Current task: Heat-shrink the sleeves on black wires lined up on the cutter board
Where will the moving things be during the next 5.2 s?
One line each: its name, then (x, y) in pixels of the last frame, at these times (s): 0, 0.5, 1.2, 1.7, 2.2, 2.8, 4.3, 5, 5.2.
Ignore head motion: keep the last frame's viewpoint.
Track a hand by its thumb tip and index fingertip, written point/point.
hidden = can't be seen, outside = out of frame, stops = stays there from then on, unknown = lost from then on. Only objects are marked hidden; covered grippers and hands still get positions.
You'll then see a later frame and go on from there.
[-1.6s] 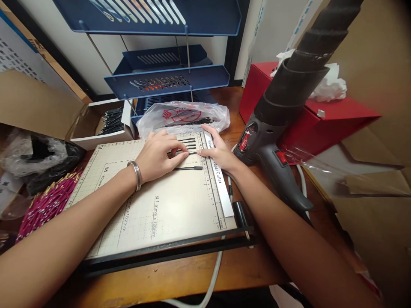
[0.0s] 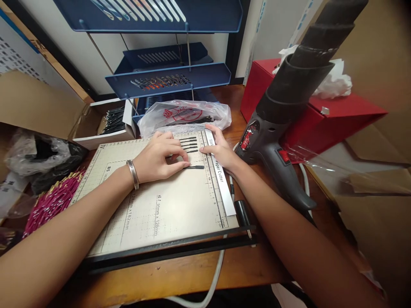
black sleeved wire: (190, 167) (191, 168) (189, 160) (187, 156) stops
left hand: (189, 162)/(185, 166) (190, 167)/(183, 170) (187, 160)/(183, 164) (189, 157)/(183, 159) (188, 156)/(183, 159) stops

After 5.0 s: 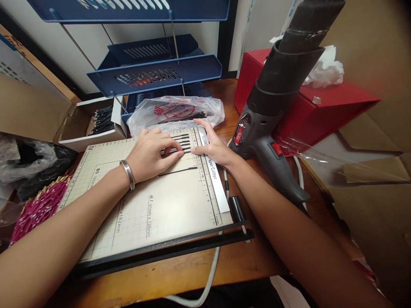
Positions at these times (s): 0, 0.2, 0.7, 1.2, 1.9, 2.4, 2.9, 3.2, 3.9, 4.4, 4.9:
black sleeved wire: (182, 169) (182, 169) (182, 169) (186, 169) (181, 162) (180, 158) stops
left hand: (183, 152)/(179, 155) (182, 152)/(178, 155) (182, 152)/(179, 155) (186, 169)/(182, 168) (181, 160)/(178, 162) (182, 158)/(177, 161) (182, 157)/(177, 159) stops
right hand: (192, 152)/(190, 120) (192, 153)/(190, 120) (193, 151)/(190, 120) (194, 150)/(192, 121) (193, 156)/(197, 127) (193, 156)/(196, 128) stops

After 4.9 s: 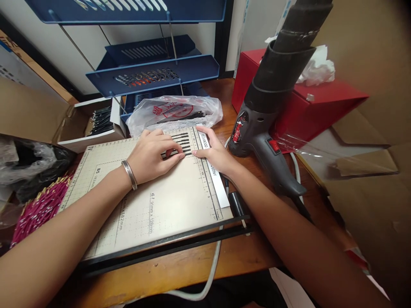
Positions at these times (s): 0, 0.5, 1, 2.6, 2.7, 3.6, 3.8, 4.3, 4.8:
dark gray heat gun: (263, 106) (263, 106) (263, 106) (263, 106) (263, 106) (263, 106) (270, 98) (243, 81) outside
black sleeved wire: (182, 155) (182, 155) (182, 155) (173, 159) stops
left hand: (183, 154)/(179, 157) (184, 154)/(180, 157) (183, 154)/(179, 157) (153, 121)/(154, 133) (153, 122)/(154, 133) (157, 129)/(158, 137) (147, 131)/(154, 138) (143, 129)/(143, 134) (138, 128)/(138, 134)

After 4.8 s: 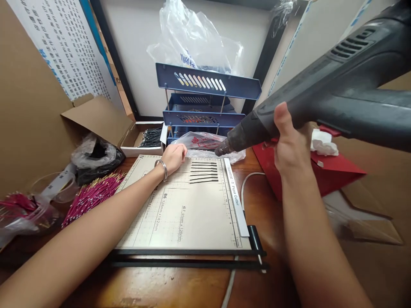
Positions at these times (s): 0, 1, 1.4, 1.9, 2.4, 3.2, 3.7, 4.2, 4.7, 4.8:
dark gray heat gun: (308, 98) (287, 104) (286, 98) (291, 97) (294, 96) (288, 97) (290, 97) (289, 102) (286, 104) (285, 106)
left hand: (182, 150)/(182, 155) (185, 148)/(186, 151) (190, 149)/(180, 158) (189, 150)/(179, 158) (191, 163)/(172, 170) (190, 182)/(171, 177) (193, 174)/(172, 177) (188, 157)/(167, 164) stops
right hand: (279, 103)/(274, 102) (260, 111)/(268, 99) (275, 102)/(267, 98) (270, 100)/(272, 94) (271, 97)/(276, 89) (267, 100)/(271, 92) (272, 100)/(273, 89) (269, 104)/(272, 93) (266, 107)/(269, 95) (266, 106)/(271, 94)

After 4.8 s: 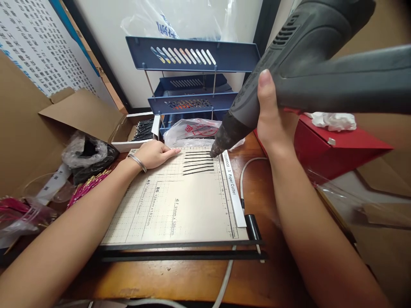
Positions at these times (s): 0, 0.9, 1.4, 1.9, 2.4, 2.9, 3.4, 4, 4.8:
dark gray heat gun: (287, 73) (290, 72) (294, 67) (286, 62) (289, 68) (287, 71) (294, 65) (296, 62) (294, 66)
left hand: (181, 151)/(158, 159) (170, 151)/(153, 151) (168, 150)/(152, 151) (169, 151)/(155, 152) (172, 149)/(155, 152) (193, 156)/(189, 144) (196, 165)/(193, 150) (202, 178)/(196, 159) (200, 166)/(195, 150)
right hand: (260, 74)/(268, 59) (264, 74)/(268, 62) (266, 69)/(273, 54) (260, 68)/(259, 58) (261, 73)/(270, 57) (257, 73)/(268, 62) (266, 67)/(275, 58) (270, 62)/(276, 45) (267, 67)/(273, 53)

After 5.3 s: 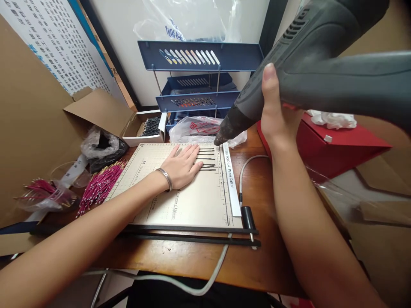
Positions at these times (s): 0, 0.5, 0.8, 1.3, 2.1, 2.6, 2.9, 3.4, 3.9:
dark gray heat gun: (290, 66) (298, 62) (295, 62) (289, 64) (289, 64) (281, 64) (284, 62) (288, 64) (288, 64)
left hand: (201, 162)/(199, 148) (192, 144)/(184, 153) (196, 142)/(188, 124) (194, 147)/(187, 132) (197, 166)/(193, 150) (201, 179)/(196, 161) (198, 180)/(194, 161) (195, 171)/(191, 154) (197, 174)/(193, 155)
right hand: (267, 69)/(275, 53) (272, 65)/(282, 47) (268, 67)/(278, 48) (266, 63)/(274, 55) (266, 64)/(273, 51) (259, 65)/(266, 51) (264, 63)/(269, 51) (266, 62)/(271, 51) (263, 64)/(272, 54)

